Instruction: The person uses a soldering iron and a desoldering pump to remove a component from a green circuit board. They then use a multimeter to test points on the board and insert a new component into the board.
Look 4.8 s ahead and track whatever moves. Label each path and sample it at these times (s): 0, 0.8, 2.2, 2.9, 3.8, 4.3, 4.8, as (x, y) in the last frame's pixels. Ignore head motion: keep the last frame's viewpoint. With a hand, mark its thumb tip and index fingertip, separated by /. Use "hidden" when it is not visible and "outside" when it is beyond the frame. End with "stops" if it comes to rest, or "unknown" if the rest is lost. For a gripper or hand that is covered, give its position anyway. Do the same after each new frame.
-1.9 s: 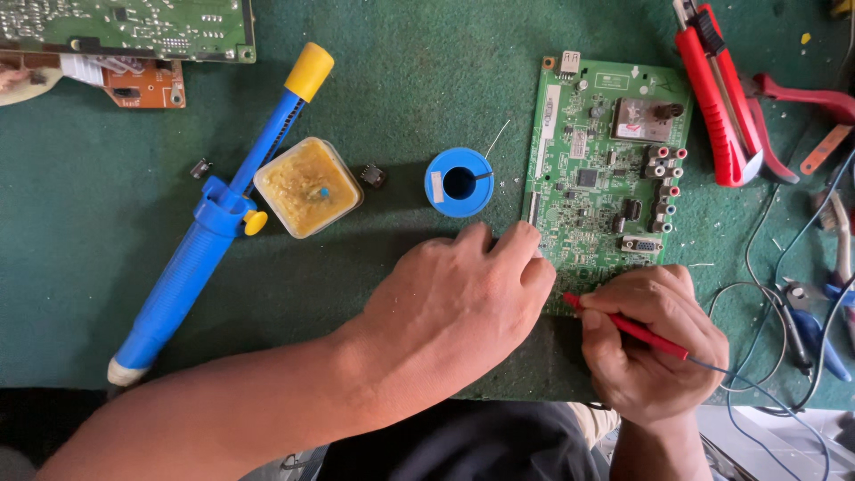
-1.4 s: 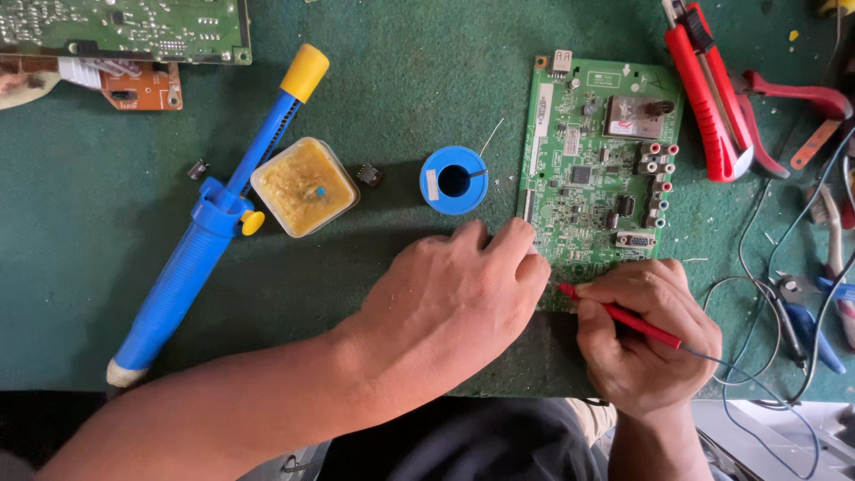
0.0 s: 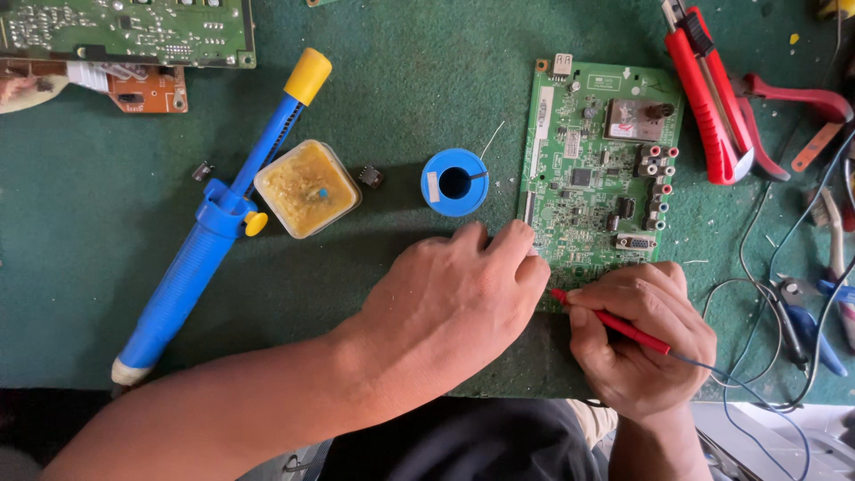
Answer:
red multimeter probe: (612, 322) (613, 315) (618, 308) (607, 312) (619, 306) (620, 312) (617, 315)
right hand: (575, 297)/(576, 304) (583, 288)/(583, 292) (582, 285)/(580, 288) (580, 285)/(577, 286) (589, 278)/(589, 279) (589, 282)/(588, 284) (586, 288)/(584, 293)

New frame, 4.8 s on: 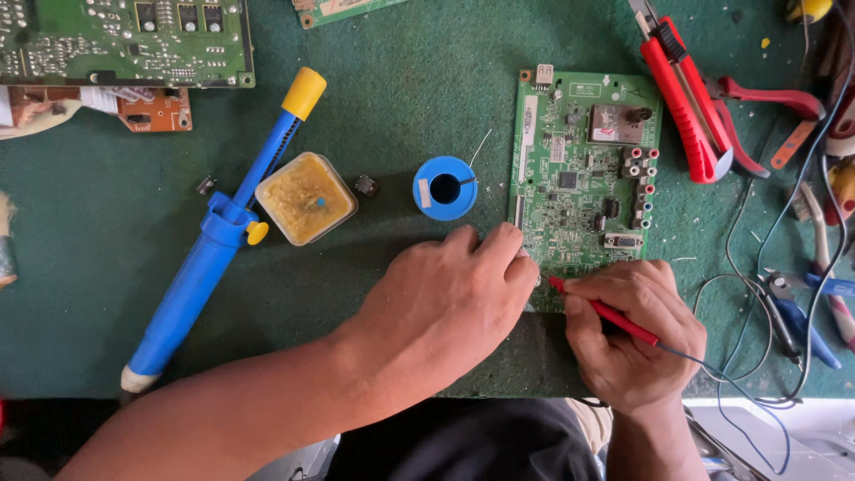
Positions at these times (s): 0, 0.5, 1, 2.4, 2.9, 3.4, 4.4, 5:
red multimeter probe: (605, 311) (600, 307) (605, 309) (654, 320) (700, 344) (696, 340) (690, 352) (693, 323)
left hand: (500, 265)/(498, 288) (498, 267)/(498, 288) (502, 268)/(500, 287) (504, 291)/(504, 292) unknown
right hand: (574, 286)/(573, 291) (568, 286)/(566, 287) (573, 288)/(571, 291) (626, 293)/(624, 295) (675, 317)/(670, 310) (669, 320)/(669, 316) (658, 337)/(658, 332) (664, 303)/(662, 299)

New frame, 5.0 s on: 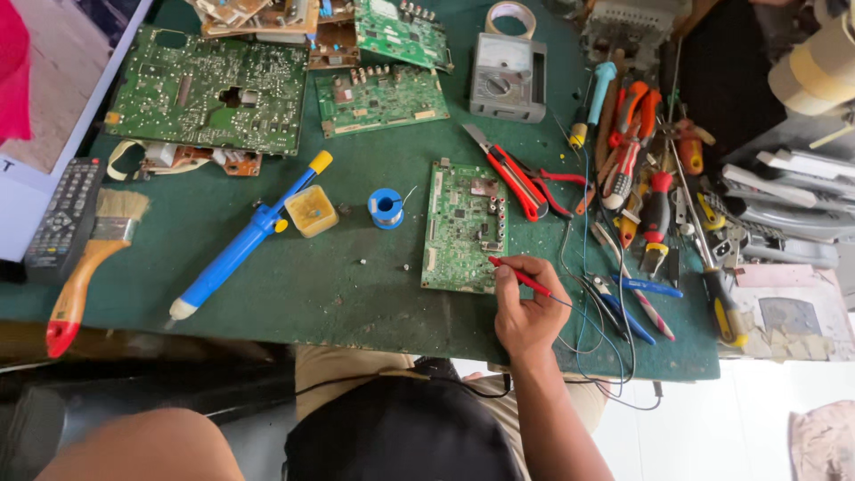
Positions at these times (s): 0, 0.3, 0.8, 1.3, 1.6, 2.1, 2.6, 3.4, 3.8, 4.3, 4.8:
red multimeter probe: (520, 277) (520, 274) (493, 282) (476, 279) (469, 276) (470, 278) (468, 278) (466, 273) (474, 273) (469, 269) (471, 275)
left hand: outside/(317, 424) outside/(238, 373) (395, 281)/(392, 271) (416, 293)/(419, 274) stops
right hand: (501, 264)/(501, 264) (500, 263)/(502, 262) (470, 274)/(479, 269) (456, 271)/(458, 274) (450, 269)/(454, 272) (456, 267)/(456, 270) (453, 269)/(452, 270) (453, 267)/(452, 266) stops

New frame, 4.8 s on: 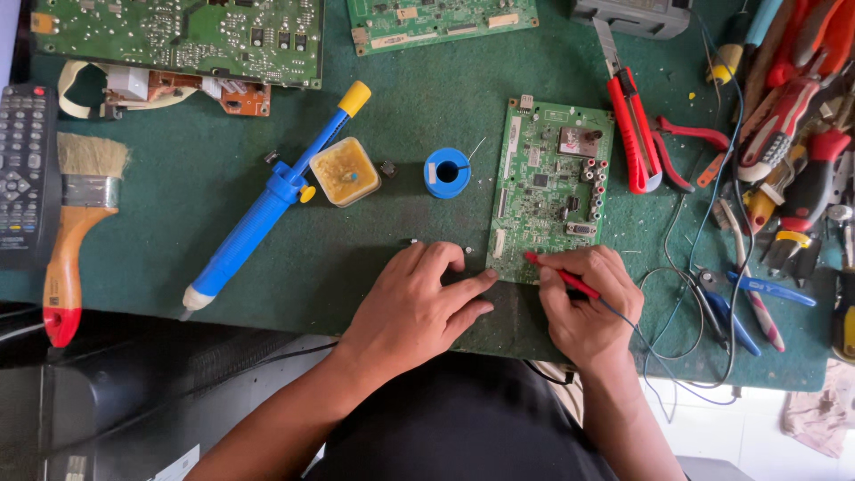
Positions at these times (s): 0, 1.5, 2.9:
pink and white toothbrush: (745, 275) (748, 237) (583, 270)
right hand: (547, 260)/(546, 260) (755, 256)/(757, 252) (573, 276)/(561, 264)

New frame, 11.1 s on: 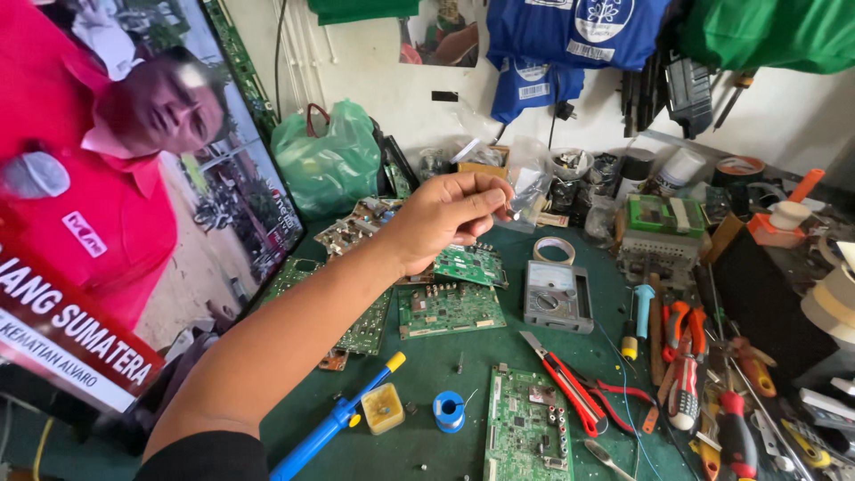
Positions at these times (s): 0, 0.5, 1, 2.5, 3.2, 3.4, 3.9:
small black capacitor: (508, 210) hidden hidden outside outside outside outside
left hand: (499, 196)/(509, 195) (528, 425)/(540, 423) outside outside outside outside outside

